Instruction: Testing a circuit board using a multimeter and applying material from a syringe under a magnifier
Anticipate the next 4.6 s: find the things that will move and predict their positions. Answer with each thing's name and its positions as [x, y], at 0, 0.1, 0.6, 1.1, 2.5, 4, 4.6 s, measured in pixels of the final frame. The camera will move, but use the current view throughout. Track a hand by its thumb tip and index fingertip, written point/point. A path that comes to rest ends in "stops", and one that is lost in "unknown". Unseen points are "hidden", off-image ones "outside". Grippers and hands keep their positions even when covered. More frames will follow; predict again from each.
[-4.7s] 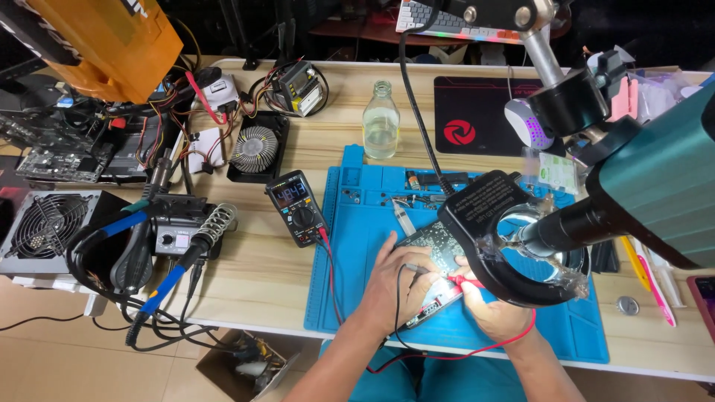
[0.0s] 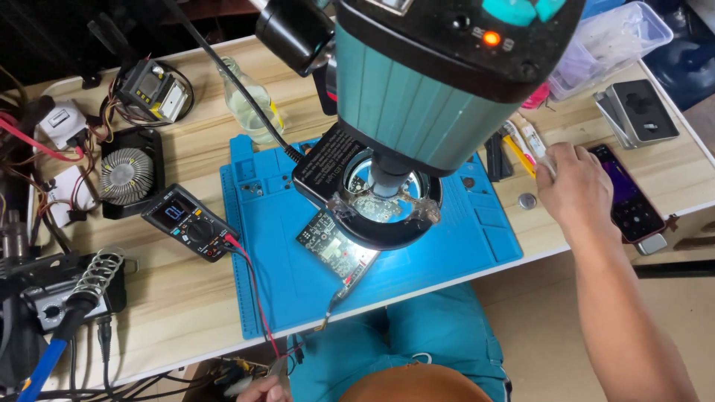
graphics card circuit board: [344, 237] [344, 237] [344, 237] [344, 237] [344, 237] [354, 233] [342, 222]
syringe with yellow flux: [536, 145] [536, 146] [544, 149] [391, 306] [446, 252] [456, 224] [456, 224]
riser board with red slot: [354, 276] [354, 276] [354, 276] [354, 276] [354, 276] [367, 274] [378, 305]
left hand: [278, 389]/[274, 373] [285, 381]/[286, 373] [333, 352]/[334, 341] [402, 323]/[406, 293] [335, 291]/[334, 275] [325, 226]/[321, 231] [310, 222]/[306, 221]
right hand: [541, 168]/[552, 156] [536, 165]/[549, 155] [553, 176]/[561, 169] [423, 320]/[417, 313] [438, 279]/[451, 227] [383, 254]/[384, 236] [397, 294]/[395, 271]

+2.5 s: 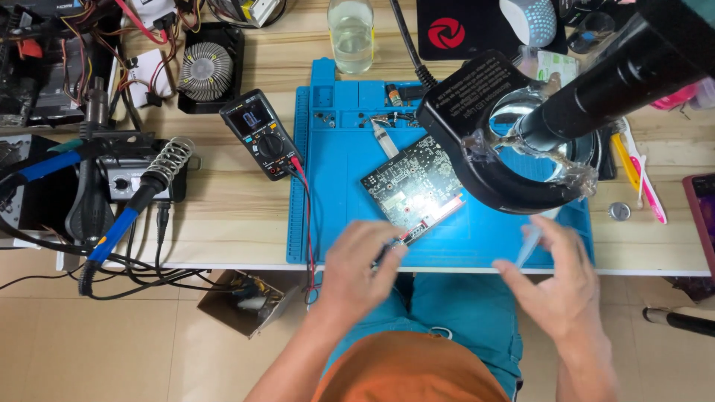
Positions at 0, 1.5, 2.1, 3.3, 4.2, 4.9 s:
graphics card circuit board: [414, 185] [430, 195] [417, 180] [423, 191] stops
syringe with yellow flux: [530, 242] [553, 215] [553, 215] [553, 215] [543, 218] [451, 281]
riser board with red slot: [431, 221] [444, 240] [447, 274] [473, 308] stops
left hand: [403, 247]/[404, 231] [405, 178]/[398, 182] [386, 170]/[381, 169] [397, 192]/[388, 169] [412, 236]/[405, 171] [461, 263]/[452, 280]
right hand: [499, 267]/[534, 218] [457, 224]/[459, 207] [461, 269]/[460, 245] [525, 308]/[525, 303] [558, 272]/[541, 223] [466, 343]/[454, 293]

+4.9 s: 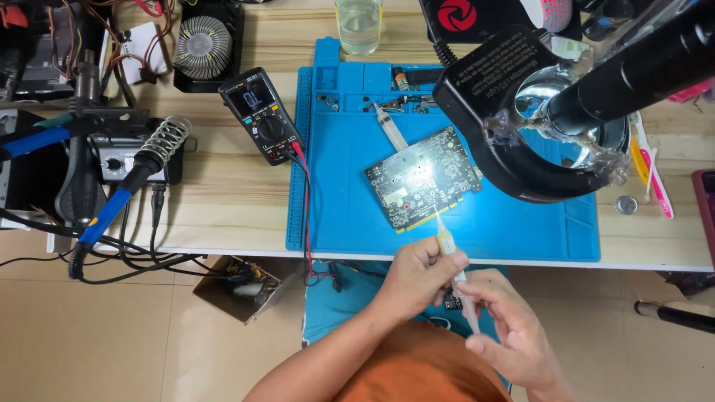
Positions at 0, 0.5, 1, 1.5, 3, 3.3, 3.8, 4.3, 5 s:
graphics card circuit board: [423, 180] [423, 180] [431, 180] [432, 168] [436, 175] stops
syringe with yellow flux: [457, 274] [485, 260] [476, 259] [475, 256] [514, 234] [515, 236] [532, 236] [539, 237] [590, 249]
clear syringe with white tip: [391, 131] [391, 131] [391, 131] [391, 131] [382, 102] [389, 67] hidden hidden [636, 148]
left hand: [465, 255]/[455, 272] [440, 240]/[424, 208] [425, 226]/[400, 166] [431, 208]/[401, 147] [373, 132]/[397, 118] [389, 107]/[405, 87] [454, 86]/[449, 100] [476, 83]/[474, 81] [484, 108]/[495, 83]
right hand: [469, 336]/[457, 285] [493, 339]/[486, 264] [494, 321]/[477, 254] [489, 303]/[474, 248] [517, 282]/[512, 221] [517, 284]/[512, 222] [523, 283]/[528, 223] [517, 284]/[529, 225] [533, 312]/[567, 261]

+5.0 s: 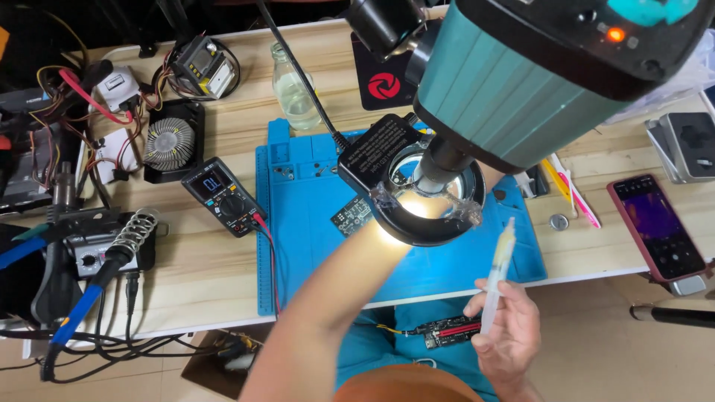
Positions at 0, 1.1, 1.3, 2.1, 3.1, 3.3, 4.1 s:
syringe with yellow flux: [497, 276] [442, 260] [443, 260] [437, 264] [438, 266] [441, 269] [419, 283]
clear syringe with white tip: [523, 182] [500, 188] stops
left hand: [402, 166]/[407, 144] [419, 215]/[375, 122] [457, 209]/[434, 129] [454, 209]/[437, 144] [455, 214]/[437, 150] [440, 240]/[404, 143] [383, 271]/[335, 209]
right hand: [479, 340]/[502, 286] [458, 295]/[445, 246] [454, 296]/[445, 248] [449, 307]/[439, 252] [452, 308]/[440, 254] [453, 310]/[442, 255] [446, 327]/[422, 273]

